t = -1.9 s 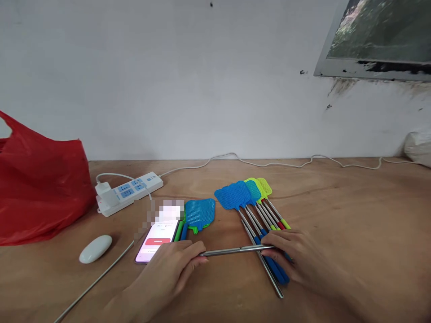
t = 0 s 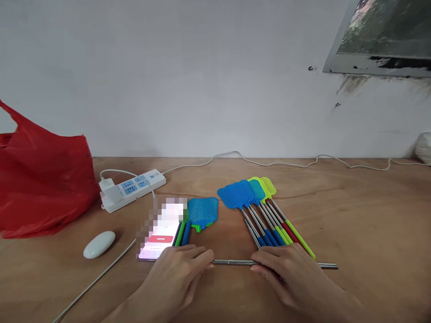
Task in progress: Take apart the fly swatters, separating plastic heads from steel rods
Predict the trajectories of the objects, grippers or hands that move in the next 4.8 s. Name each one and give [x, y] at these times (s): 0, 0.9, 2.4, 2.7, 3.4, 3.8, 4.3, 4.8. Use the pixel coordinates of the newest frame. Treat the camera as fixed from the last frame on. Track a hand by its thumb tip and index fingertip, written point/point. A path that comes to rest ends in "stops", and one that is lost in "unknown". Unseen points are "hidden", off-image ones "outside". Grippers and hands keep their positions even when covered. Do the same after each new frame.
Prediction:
telescopic steel rod: [259, 264] [242, 258] [243, 257] [247, 260] [244, 258] [248, 258] [260, 233] [250, 253]
left hand: [204, 260]/[203, 278] [219, 260]/[209, 275] [209, 262]/[198, 282] [211, 261]/[204, 280] [219, 256]/[211, 271] [213, 249]/[207, 266] [208, 232]/[207, 238] [208, 237]/[205, 247]
right hand: [254, 264]/[260, 278] [259, 259]/[260, 266] [259, 257]/[261, 261] [257, 259]/[259, 270] [251, 260]/[257, 273] [248, 257]/[256, 273] [249, 221]/[250, 223] [247, 236]/[234, 219]

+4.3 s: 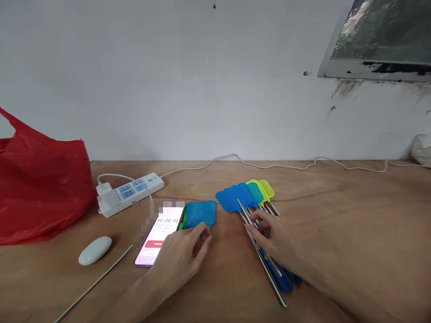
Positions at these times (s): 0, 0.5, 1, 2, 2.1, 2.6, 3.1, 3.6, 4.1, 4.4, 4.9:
telescopic steel rod: [259, 236] [245, 256] [244, 257] [255, 256] [255, 257] [258, 272] [257, 273] [252, 255] [247, 252] [248, 255] [253, 262]
telescopic steel rod: [265, 266] [265, 266] [265, 266] [265, 266] [265, 266] [265, 266] [265, 266] [262, 267] [256, 257] stops
left hand: [206, 236]/[205, 242] [206, 241]/[204, 251] [205, 242]/[203, 252] [206, 243]/[203, 252] [206, 243]/[203, 252] [205, 243]/[203, 252] [205, 245]/[203, 253] stops
right hand: [248, 225]/[248, 226] [246, 240]/[233, 222] [242, 251]/[229, 238] [248, 239]/[239, 233] [248, 239]/[238, 231] [252, 243]/[246, 236] [249, 245]/[260, 251] [245, 231]/[250, 238] [246, 238]/[244, 234] [246, 243]/[235, 231] [247, 244]/[234, 237]

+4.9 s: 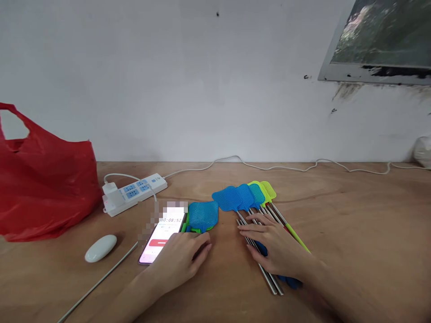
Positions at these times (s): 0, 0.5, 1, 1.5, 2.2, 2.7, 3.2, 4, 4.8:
telescopic steel rod: [261, 257] [278, 271] stops
blue plastic swatter head: [224, 199] [224, 199] [224, 199] [230, 185] [220, 188] [225, 190] [230, 176] [239, 189] [217, 226]
telescopic steel rod: [242, 219] [242, 219] [242, 219] [250, 214] [242, 220] [247, 219] [252, 211] [267, 227] [264, 260]
blue handle grip: [281, 277] [281, 277] [281, 277] [280, 265] [258, 242] [263, 238] [283, 257] [311, 281] [318, 295]
left hand: [208, 245]/[205, 254] [209, 245]/[205, 254] [208, 246]/[204, 256] [208, 246]/[206, 255] [209, 245]/[206, 253] [208, 246]/[205, 255] [207, 242]/[205, 251] [205, 238]/[203, 247] [201, 219]/[200, 224]
right hand: [249, 244]/[236, 236] [261, 237]/[260, 236] [256, 238]/[262, 242] [257, 228]/[262, 231] [251, 239]/[247, 228] [254, 236]/[253, 231] [255, 215]/[246, 218] [258, 210]/[248, 216] [243, 242]/[247, 265]

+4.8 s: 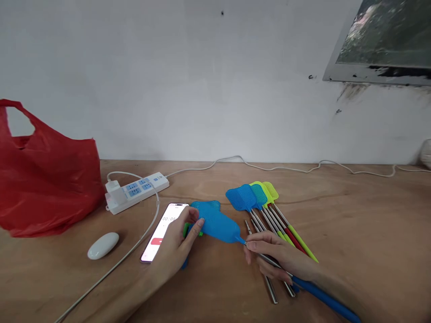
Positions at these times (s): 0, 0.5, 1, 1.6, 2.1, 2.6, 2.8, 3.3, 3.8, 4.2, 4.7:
blue plastic swatter head: [220, 226] [200, 208] [208, 224] [215, 215] [215, 214] [211, 212] stops
telescopic steel rod: [269, 261] [272, 263] [271, 247] [271, 248] [270, 248] [270, 247] [270, 248] [270, 245] [254, 222] [251, 223] [270, 214]
blue handle grip: [325, 299] [329, 302] [321, 295] [321, 297] [317, 296] [318, 295] [317, 295] [315, 294] [227, 244] [223, 244] [224, 242]
left hand: [204, 218]/[202, 224] [192, 203]/[187, 214] [204, 214]/[198, 211] [203, 223]/[207, 210] [217, 246]/[221, 225] [208, 236]/[212, 226] [206, 233]/[209, 226] [203, 232]/[208, 226] [211, 232]/[215, 235] [220, 249]/[214, 255] [215, 245]/[214, 256]
right hand: [245, 242]/[250, 266] [245, 243]/[253, 265] [250, 224]/[254, 244] [250, 224]/[253, 244] [249, 224]/[251, 245] [250, 222]/[252, 243] [250, 223]/[251, 243] [251, 221]/[253, 241] [263, 209]/[257, 216] [259, 214]/[252, 215] [281, 201]/[279, 207]

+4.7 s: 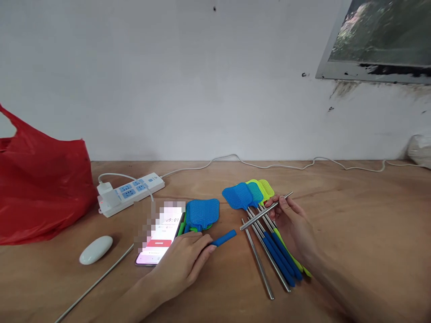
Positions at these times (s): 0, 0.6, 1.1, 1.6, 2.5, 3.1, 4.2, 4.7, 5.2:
telescopic steel rod: [265, 212] [260, 225] [258, 233] [274, 249] [232, 241] [224, 240] [224, 265] [224, 269] [225, 276]
blue handle grip: [220, 241] [194, 234] [190, 238] stops
left hand: [212, 245]/[211, 256] [194, 235]/[189, 241] [195, 232]/[187, 243] [203, 239]/[193, 254] [212, 242]/[203, 254] [211, 249]/[212, 253] [216, 267]/[206, 284] [214, 271]/[202, 291] [216, 276]/[198, 301]
right hand: [276, 198]/[274, 204] [269, 202]/[266, 211] [262, 205]/[258, 213] [255, 212]/[245, 225] [250, 219]/[243, 220] [242, 232]/[243, 233] [249, 264]/[263, 281] [256, 264]/[263, 282] [264, 264]/[257, 274]

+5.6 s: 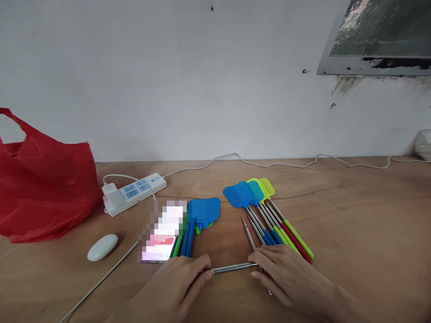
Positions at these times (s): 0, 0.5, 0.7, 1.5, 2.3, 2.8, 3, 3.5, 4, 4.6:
telescopic steel rod: [224, 269] [223, 279] [221, 282] [218, 271] [220, 263] [220, 260] [221, 264] [219, 259] [224, 258] [220, 260]
left hand: [214, 271]/[203, 291] [210, 280]/[197, 300] [208, 283]/[196, 304] [197, 276]/[195, 278] [199, 263]/[194, 274] [195, 264]/[201, 261] [200, 262]/[197, 276] [196, 262]/[200, 261] [201, 262]/[199, 273] [209, 263]/[206, 271]
right hand: [253, 267]/[255, 276] [263, 266]/[259, 279] [267, 268]/[260, 279] [258, 263]/[280, 294] [263, 260]/[277, 285] [265, 256]/[270, 279] [275, 262]/[260, 263] [265, 250]/[269, 275] [274, 252]/[279, 269] [254, 252]/[269, 278]

